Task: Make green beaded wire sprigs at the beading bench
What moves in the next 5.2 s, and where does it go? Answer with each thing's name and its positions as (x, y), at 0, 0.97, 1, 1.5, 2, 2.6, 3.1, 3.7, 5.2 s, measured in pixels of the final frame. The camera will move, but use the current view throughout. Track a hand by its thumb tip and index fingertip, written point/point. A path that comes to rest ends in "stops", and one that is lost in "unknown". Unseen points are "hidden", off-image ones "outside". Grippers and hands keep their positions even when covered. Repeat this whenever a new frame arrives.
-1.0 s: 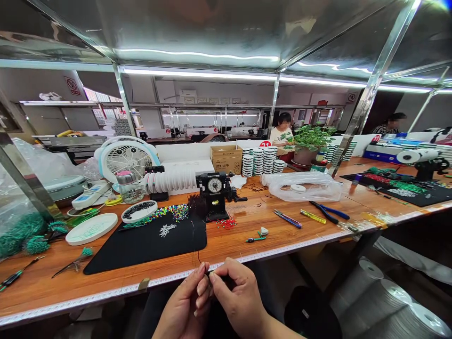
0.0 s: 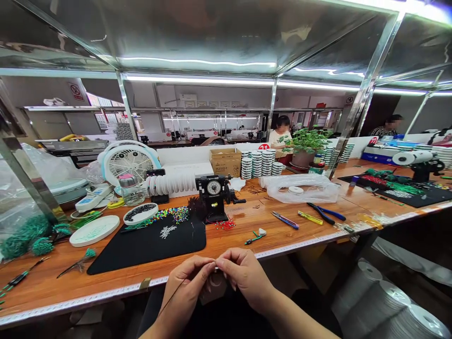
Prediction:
thin dark wire with green beads: (215, 266) (205, 248) (207, 248) (213, 252) (216, 254) (213, 249) (210, 251) (210, 253) (219, 247)
left hand: (215, 264)/(217, 266) (208, 244)/(208, 251) (208, 245)/(208, 251) (212, 247)/(212, 254) (215, 249)/(216, 256) (206, 237)/(208, 243) (190, 235)/(194, 235) (187, 238)/(192, 238) (163, 241)/(167, 241)
right hand: (217, 258)/(218, 271) (227, 249)/(227, 250) (227, 250)/(227, 249) (219, 251)/(218, 251) (221, 253)/(219, 254) (223, 257)/(225, 265) (224, 257)/(226, 266) (226, 257)/(229, 267) (220, 246)/(222, 254)

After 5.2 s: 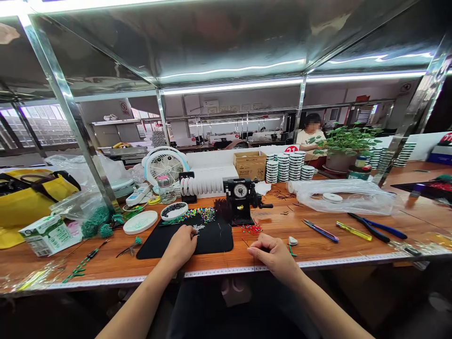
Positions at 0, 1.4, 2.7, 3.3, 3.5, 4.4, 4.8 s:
thin dark wire with green beads: (248, 248) (243, 246) (254, 240) (255, 243) (255, 243) (255, 243) (255, 249)
small silver metal fitting: (196, 232) (239, 241) (253, 240) hidden hidden hidden hidden
left hand: (194, 235)/(198, 235) (238, 244)/(240, 243) (252, 240)/(253, 246) (252, 241)/(254, 248) (253, 242)/(255, 249) (251, 245)/(257, 251) (252, 247)/(251, 260)
right hand: (249, 247)/(251, 255) (241, 245)/(243, 254) (261, 241)/(254, 242) (260, 246)/(255, 241) (258, 246)/(251, 242) (260, 244)/(259, 249) (259, 249)/(257, 252)

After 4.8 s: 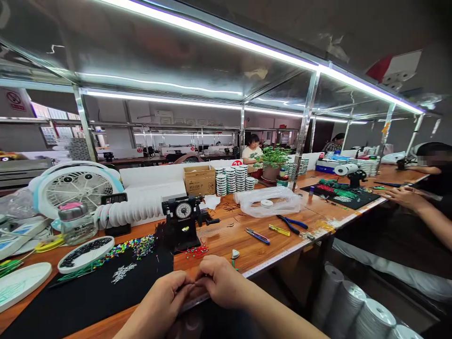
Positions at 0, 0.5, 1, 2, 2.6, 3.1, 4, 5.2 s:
thin dark wire with green beads: (196, 282) (190, 304) (163, 327) (172, 299) (166, 293) (159, 282) (155, 285) (157, 292)
left hand: (192, 281)/(191, 298) (193, 306)/(190, 322) (195, 325)/(199, 330) (167, 304)/(157, 320) (165, 295)/(153, 307) (163, 286)/(164, 294) (158, 284)/(156, 293) (151, 288)/(153, 295)
right hand: (200, 280)/(198, 285) (195, 302)/(189, 312) (159, 309)/(157, 309) (180, 335)/(170, 338) (177, 290)/(176, 292) (166, 277)/(161, 281) (164, 289)/(154, 293) (165, 291)/(169, 278)

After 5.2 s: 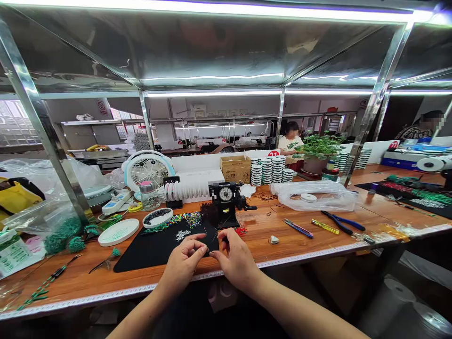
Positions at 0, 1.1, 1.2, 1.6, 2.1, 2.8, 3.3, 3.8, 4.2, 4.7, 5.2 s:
thin dark wire with green beads: (210, 250) (218, 252) (218, 251) (218, 250) (218, 251) (218, 251) (213, 249) (213, 237) (215, 234) (211, 246) (213, 236)
small silver metal fitting: hidden (215, 254) (215, 253) (215, 252) (215, 254) (214, 253) hidden hidden hidden (210, 244) (209, 245)
left hand: (207, 246)/(208, 252) (217, 249)/(213, 256) (217, 249)/(214, 256) (217, 249)/(214, 256) (216, 250)/(215, 256) (216, 250)/(214, 255) (213, 246)/(210, 254) (210, 241)/(212, 246) (210, 242)/(215, 247) (209, 239)/(208, 247) (209, 248)/(216, 250)
right hand: (216, 252)/(219, 243) (228, 248)/(224, 253) (228, 248)/(224, 252) (229, 249)/(225, 252) (229, 248)/(226, 252) (229, 248)/(226, 252) (220, 248)/(214, 253) (215, 230)/(215, 233) (216, 226)/(214, 227) (215, 252)/(213, 256) (215, 231)/(213, 234)

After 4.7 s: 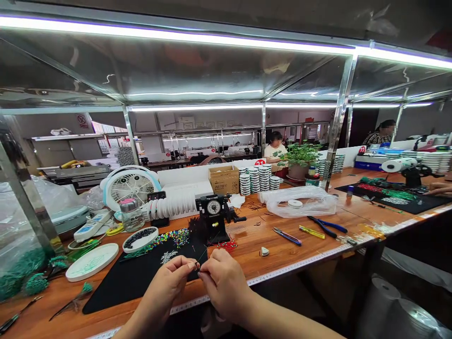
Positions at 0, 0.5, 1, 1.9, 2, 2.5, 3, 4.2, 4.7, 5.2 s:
thin dark wire with green beads: (199, 267) (201, 255) (196, 271) (194, 270) (192, 266) (192, 259) (191, 269) (191, 270) (195, 268) (203, 255)
left hand: (196, 260)/(196, 269) (196, 270)/(204, 271) (195, 264)/(194, 273) (192, 263)/(191, 272) (194, 266)/(194, 271) (193, 265)/(193, 271) (189, 264)/(189, 270) (191, 262)/(190, 269) (188, 270)/(195, 271) (202, 258)/(204, 262)
right hand: (203, 273)/(201, 279) (203, 249)/(202, 253) (201, 275)/(198, 280) (197, 275)/(195, 280) (198, 271)/(193, 274) (196, 252)/(197, 253) (194, 277)/(196, 280) (191, 273)/(195, 277) (203, 275)/(195, 277) (204, 247)/(205, 253)

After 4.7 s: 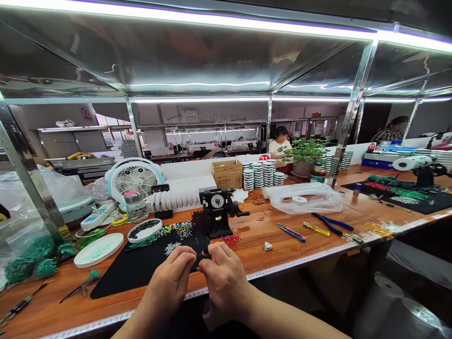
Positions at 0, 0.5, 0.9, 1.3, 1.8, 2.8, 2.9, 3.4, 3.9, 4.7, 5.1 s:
thin dark wire with green beads: (198, 260) (207, 247) (209, 246) (212, 246) (211, 256) (210, 250) (210, 250) (211, 252) (209, 258) (214, 265) (212, 257)
left hand: (192, 262)/(198, 263) (206, 251)/(208, 254) (208, 250)/(211, 249) (210, 250)/(212, 253) (213, 258)/(213, 264) (207, 255)/(206, 260) (209, 256)/(207, 262) (210, 255)/(209, 262) (207, 255)/(208, 260) (215, 264)/(215, 269) (213, 261)/(211, 266)
right hand: (207, 267)/(199, 269) (207, 240)/(209, 245) (210, 237)/(212, 243) (215, 237)/(217, 242) (211, 255)/(214, 257) (214, 246)/(215, 248) (213, 245)/(213, 247) (212, 248)/(216, 251) (210, 266)/(216, 266) (217, 269)/(214, 265) (212, 249)/(213, 245)

